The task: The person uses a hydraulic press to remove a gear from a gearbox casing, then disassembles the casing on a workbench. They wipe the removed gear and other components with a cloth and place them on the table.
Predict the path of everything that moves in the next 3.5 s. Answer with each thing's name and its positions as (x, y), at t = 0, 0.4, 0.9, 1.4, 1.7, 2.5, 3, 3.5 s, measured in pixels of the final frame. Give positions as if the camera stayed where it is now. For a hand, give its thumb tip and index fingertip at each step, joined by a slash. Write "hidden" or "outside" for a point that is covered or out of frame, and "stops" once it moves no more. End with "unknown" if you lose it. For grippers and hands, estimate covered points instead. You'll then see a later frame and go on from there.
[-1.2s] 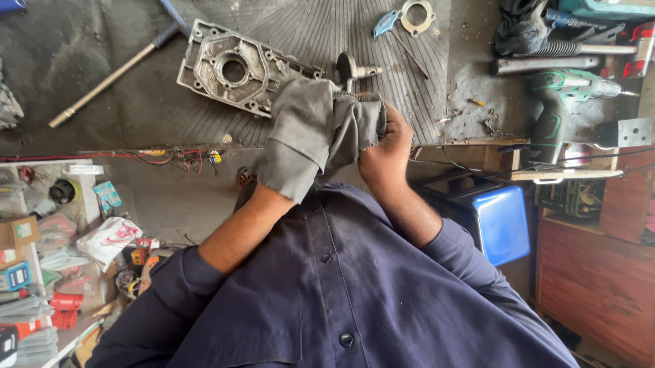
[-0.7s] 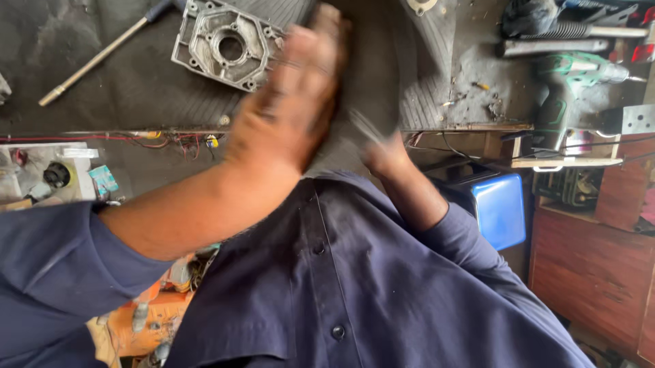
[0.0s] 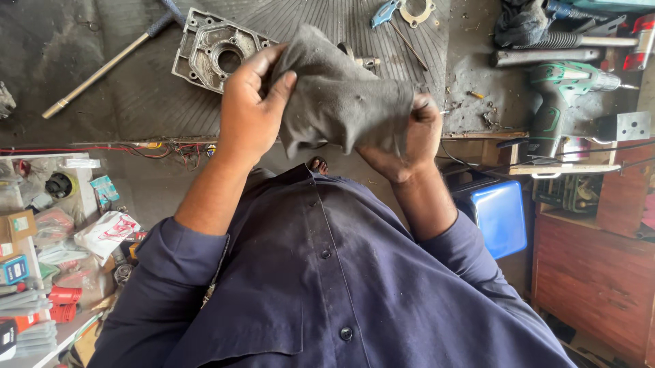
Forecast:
grey cloth: (338, 100) (332, 101) (344, 79) (322, 95) (293, 68) (214, 96) (229, 80) (196, 52)
toothed metal gear: hidden hidden hidden hidden hidden hidden (269, 118) (245, 83)
left hand: (299, 76)/(294, 50) (316, 95)/(295, 83) (317, 81)/(307, 73) (311, 110)/(282, 76) (279, 110)/(254, 70) (166, 82)/(182, 81) (244, 134)/(246, 140) (197, 81)/(205, 65)
right hand: (368, 105)/(374, 81) (328, 118)/(337, 88) (349, 86)/(350, 68) (352, 74)/(344, 69) (307, 81)/(314, 62) (253, 67)/(268, 77) (198, 41)/(210, 7) (261, 101)/(271, 81)

